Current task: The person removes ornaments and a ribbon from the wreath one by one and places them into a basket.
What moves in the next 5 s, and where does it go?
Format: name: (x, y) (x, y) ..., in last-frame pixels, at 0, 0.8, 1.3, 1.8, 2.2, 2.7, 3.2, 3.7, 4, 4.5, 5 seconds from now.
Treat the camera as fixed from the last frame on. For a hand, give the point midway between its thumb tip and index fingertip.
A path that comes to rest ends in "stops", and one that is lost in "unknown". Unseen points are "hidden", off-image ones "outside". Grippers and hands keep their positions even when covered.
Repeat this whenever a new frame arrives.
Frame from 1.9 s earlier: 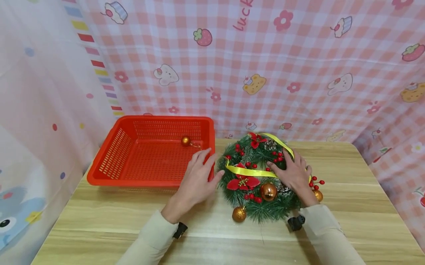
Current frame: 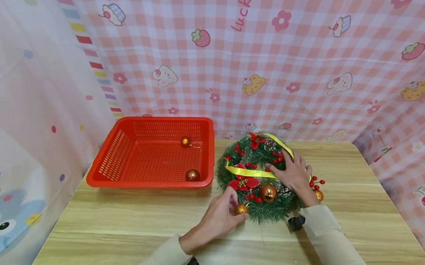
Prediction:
textured gold ball ornament: (241, 211) (243, 200) (243, 191) (238, 185) (230, 177) (209, 164) (194, 159) (191, 154) (191, 154) (198, 155) (196, 146)
left hand: (240, 206) (242, 194) (243, 186) (239, 179) (231, 171) (211, 160) (196, 155) (193, 150) (193, 150) (201, 150) (217, 158)

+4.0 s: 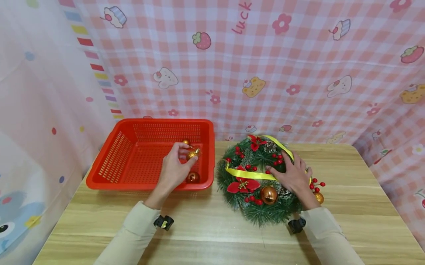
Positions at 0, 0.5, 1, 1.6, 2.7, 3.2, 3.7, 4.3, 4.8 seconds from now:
textured gold ball ornament: (192, 156) (198, 157) (196, 148) stops
shiny copper ball ornament: (269, 195) (269, 195) (269, 195) (269, 195) (269, 195) (269, 195) (259, 191) (263, 176) (264, 168)
left hand: (194, 152) (201, 152) (217, 160) (216, 160) (216, 160) (243, 171) (260, 186) (260, 173) (260, 166)

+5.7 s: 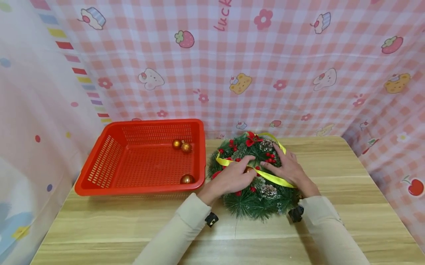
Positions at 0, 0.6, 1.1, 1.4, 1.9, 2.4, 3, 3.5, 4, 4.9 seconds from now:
shiny copper ball ornament: (248, 169) (249, 164) (252, 164) (250, 162) (250, 162) (252, 159) (253, 156) (252, 160) stops
left hand: (254, 161) (253, 155) (255, 155) (255, 155) (252, 156) (254, 153) (256, 152) (255, 154) (258, 156) (256, 159)

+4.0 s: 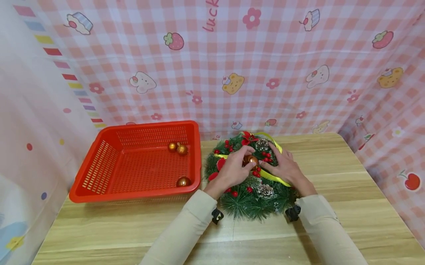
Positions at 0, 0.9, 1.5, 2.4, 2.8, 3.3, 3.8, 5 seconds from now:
shiny copper ball ornament: (251, 162) (249, 161) (246, 152) (202, 151) (178, 155) (163, 161) (162, 162) (166, 180)
left hand: (253, 156) (251, 159) (248, 149) (201, 148) (178, 152) (165, 157) (163, 157) (201, 157)

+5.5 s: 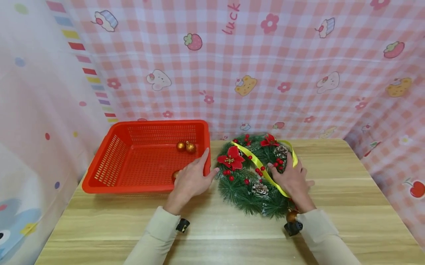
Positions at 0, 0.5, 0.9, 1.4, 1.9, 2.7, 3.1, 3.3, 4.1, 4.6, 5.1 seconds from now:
left hand: (213, 157) (212, 157) (212, 157) (212, 157) (212, 157) (212, 157) (212, 157) (212, 157) (212, 157) (212, 157) (237, 196)
right hand: (274, 156) (275, 152) (266, 156) (266, 155) (272, 156) (271, 164) (266, 167) (266, 168) (268, 165) stops

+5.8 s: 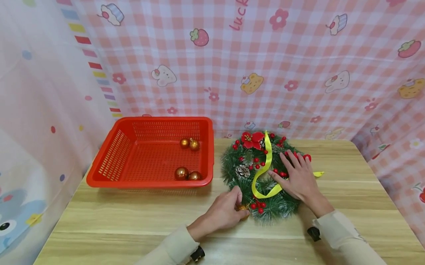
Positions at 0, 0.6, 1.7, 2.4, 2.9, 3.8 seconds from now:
textured gold ball ornament: (242, 210) (239, 201) (238, 197) (238, 193) (242, 196) (243, 196)
left hand: (242, 205) (244, 199) (244, 196) (246, 192) (249, 199) (249, 198)

